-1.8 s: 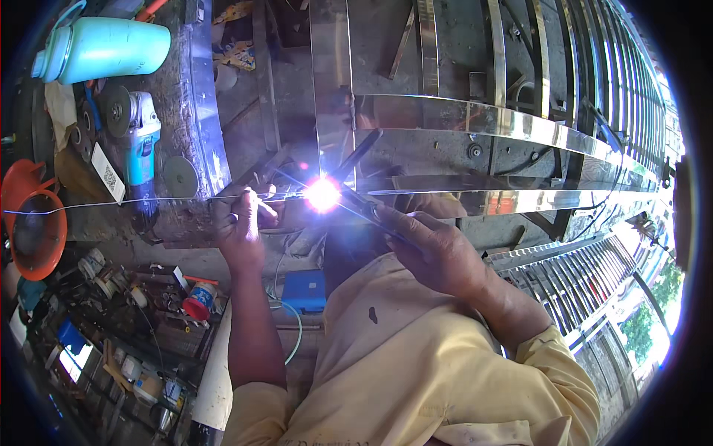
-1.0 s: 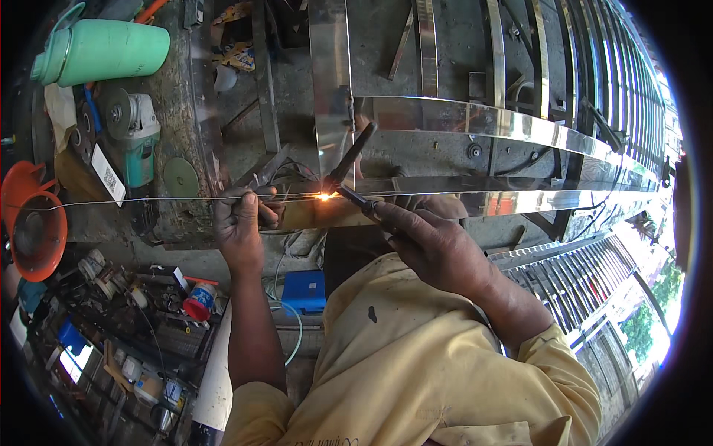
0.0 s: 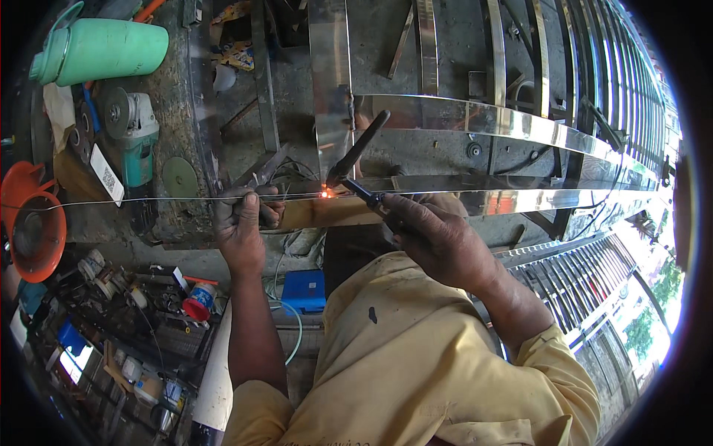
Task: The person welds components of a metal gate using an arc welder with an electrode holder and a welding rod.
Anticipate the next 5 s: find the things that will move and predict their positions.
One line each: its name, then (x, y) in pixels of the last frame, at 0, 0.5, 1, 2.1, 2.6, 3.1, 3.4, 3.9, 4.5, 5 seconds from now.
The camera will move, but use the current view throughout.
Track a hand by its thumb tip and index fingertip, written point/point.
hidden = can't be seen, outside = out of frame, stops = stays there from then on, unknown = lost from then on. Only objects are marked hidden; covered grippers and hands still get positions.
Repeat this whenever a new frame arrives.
black welding torch: (360, 193) (368, 191) (404, 195) (381, 199) stops
thin metal welding rod: (167, 198) (166, 197) (199, 184) (193, 197) stops
left hand: (251, 196)/(253, 190) (255, 196)/(256, 190) (283, 194)/(282, 190) (283, 197)/(285, 190) stops
right hand: (401, 237)/(388, 197) (409, 243)/(401, 195) (437, 253)/(440, 202) (421, 251)/(410, 208) (422, 249)/(409, 205) stops

